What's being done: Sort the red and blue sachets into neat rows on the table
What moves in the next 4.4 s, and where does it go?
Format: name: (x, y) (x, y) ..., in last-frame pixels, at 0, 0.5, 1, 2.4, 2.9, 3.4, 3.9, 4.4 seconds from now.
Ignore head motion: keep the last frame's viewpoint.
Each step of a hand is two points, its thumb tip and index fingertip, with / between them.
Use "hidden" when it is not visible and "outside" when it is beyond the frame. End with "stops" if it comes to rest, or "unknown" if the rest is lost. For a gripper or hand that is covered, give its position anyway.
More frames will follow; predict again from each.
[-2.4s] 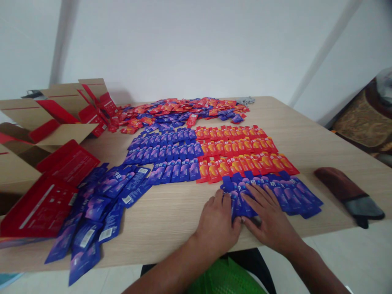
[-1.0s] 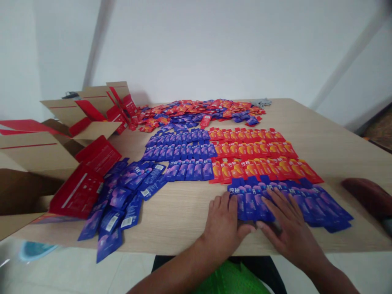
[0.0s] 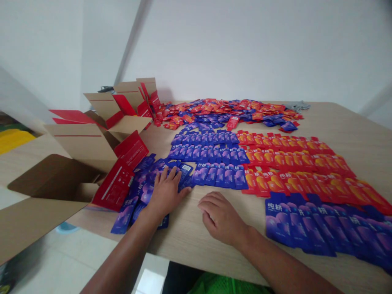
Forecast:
blue sachet: (169, 175) (169, 174) (171, 169) (247, 206) (250, 206) (255, 200) (264, 205) (272, 217)
blue sachet: (183, 176) (183, 176) (183, 176) (189, 191) (209, 194) (239, 204) (250, 208) (257, 218)
blue sachet: (164, 220) (164, 220) (164, 220) (164, 220) (164, 220) (164, 220) (178, 204) (221, 212)
left hand: (188, 187)/(182, 172) (183, 182)/(179, 181) (170, 173)/(173, 175) (188, 198)/(188, 203) (207, 185)/(203, 196) (222, 196)/(220, 189) (190, 219)/(182, 206) (217, 220)/(210, 205)
right hand: (206, 213)/(197, 213) (210, 207)/(202, 206) (210, 202)/(206, 201) (235, 201)/(232, 195) (237, 198)/(232, 198) (236, 203)/(232, 196) (247, 211)/(242, 198) (253, 220)/(246, 206)

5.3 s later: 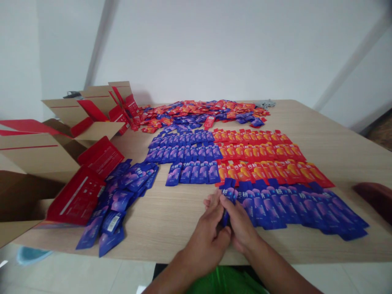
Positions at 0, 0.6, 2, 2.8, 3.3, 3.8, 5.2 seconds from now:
blue sachet: (228, 202) (223, 205) (222, 207) (225, 205) (223, 208) hidden (232, 207)
blue sachet: (225, 209) hidden hidden hidden hidden (213, 210) (221, 205)
blue sachet: (111, 241) (117, 221) (194, 240) (209, 207) (204, 208) (203, 209) (214, 203)
blue sachet: (112, 222) (113, 218) (178, 206) stops
left hand: (226, 229)/(231, 198) (144, 229)/(125, 216) (190, 262)/(199, 237) (207, 232)/(218, 214) (210, 214)/(195, 187) (213, 214)/(206, 195) (220, 211)/(209, 191)
right hand: (222, 196)/(216, 194) (219, 203)/(218, 201) (217, 205)/(215, 202) (218, 201)/(216, 195) (214, 205)/(213, 192) unknown

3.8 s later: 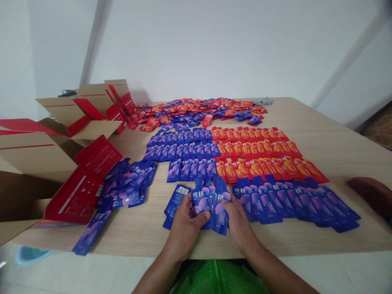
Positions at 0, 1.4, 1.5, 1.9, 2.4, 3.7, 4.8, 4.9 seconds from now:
blue sachet: (211, 206) (220, 201) (221, 201) (219, 201) stops
blue sachet: (201, 205) (213, 199) (214, 198) (212, 198) (206, 198) (206, 203) stops
blue sachet: (177, 204) (177, 204) (177, 204) (177, 204) (177, 204) (178, 198) (189, 205) (189, 205)
left hand: (212, 210)/(204, 192) (218, 207)/(208, 188) (218, 209)/(207, 189) (210, 203)/(207, 190) (204, 207)/(198, 194) (178, 200)/(175, 192) (176, 208)/(186, 207) (177, 208)/(187, 206)

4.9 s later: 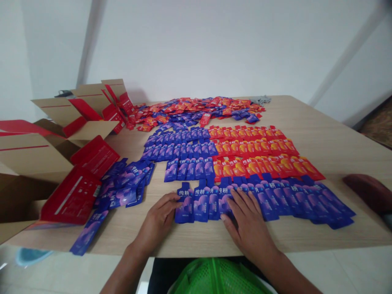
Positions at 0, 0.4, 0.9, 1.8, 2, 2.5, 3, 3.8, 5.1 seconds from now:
bunch of blue sachets: (127, 188) (127, 188) (127, 188) (129, 181) (129, 180) (134, 163) (199, 163) (208, 166) (214, 166)
left hand: (174, 207)/(184, 206) (173, 206)/(183, 205) (180, 210)/(192, 207) (151, 179)/(143, 172) (148, 178)/(145, 172) (137, 166)/(139, 157) (204, 160)/(202, 158) (212, 167)/(209, 161) (206, 164)/(204, 163)
right hand: (225, 215)/(225, 199) (224, 216)/(224, 199) (224, 217)/(224, 200) (225, 217)/(225, 200) (225, 217)/(225, 200) (226, 216)/(225, 200) (209, 176)/(213, 162) (216, 168)/(215, 156) (207, 173)/(207, 165)

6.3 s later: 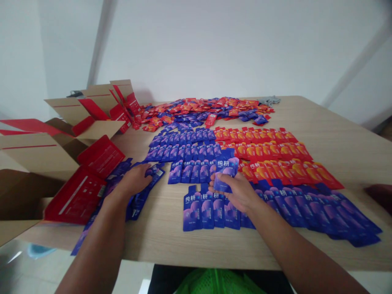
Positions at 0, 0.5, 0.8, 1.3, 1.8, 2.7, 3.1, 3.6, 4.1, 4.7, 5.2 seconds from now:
bunch of blue sachets: (225, 172) (223, 173) (223, 171) (230, 163) (225, 171) (221, 177) (221, 179) (224, 174) stops
blue sachet: (151, 171) (147, 160) (206, 164) (225, 165) hidden hidden hidden hidden hidden hidden hidden
blue sachet: (154, 178) (154, 178) (154, 178) (154, 178) (156, 175) (162, 162) (216, 184) hidden hidden hidden hidden
blue sachet: (136, 206) (136, 206) (136, 206) (136, 206) (136, 206) (136, 206) (136, 206) (148, 196) (150, 195) (158, 201) (188, 210)
left hand: (150, 177)/(153, 167) (147, 160)/(147, 164) (201, 162)/(201, 170) (233, 180)/(231, 167) (159, 179)/(154, 172) (166, 162)/(162, 160) (204, 189)/(215, 184) (151, 201)/(144, 195) (153, 198)/(149, 201) (160, 191)/(156, 199) (189, 199)/(186, 197)
right hand: (217, 174)/(216, 175) (215, 175)/(215, 177) (219, 169)/(215, 169) (222, 168)/(217, 166) (218, 174)/(218, 169) (220, 171)/(213, 180) (215, 182)/(211, 175) (217, 180)/(215, 168) (217, 181)/(215, 168) (217, 181)/(217, 173) (217, 181)/(216, 173)

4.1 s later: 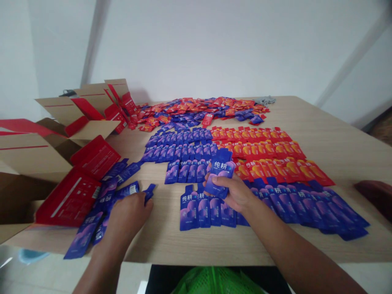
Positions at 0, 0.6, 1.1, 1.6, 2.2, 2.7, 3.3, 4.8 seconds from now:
bunch of blue sachets: (219, 174) (220, 174) (220, 174) (214, 177) (215, 177) (214, 175) (208, 181) (209, 180)
blue sachet: (146, 195) (154, 201) (184, 210) (183, 212) (180, 217) stops
blue sachet: hidden hidden hidden (208, 184) (180, 185) (171, 208) hidden (164, 209)
blue sachet: hidden hidden hidden hidden hidden hidden (201, 184) (166, 172)
left hand: (150, 199)/(145, 201) (156, 191)/(152, 199) (186, 199)/(183, 197) (199, 195)/(195, 189) (181, 192)/(176, 197) (169, 213)/(166, 215) (191, 193)/(189, 192) (168, 168)/(165, 167)
right hand: (213, 180)/(211, 168) (213, 180)/(213, 172) (213, 180)/(212, 172) (206, 185)/(206, 178) (208, 180)/(207, 176) (211, 182)/(209, 174) (203, 191)/(202, 182) (205, 184)/(204, 183)

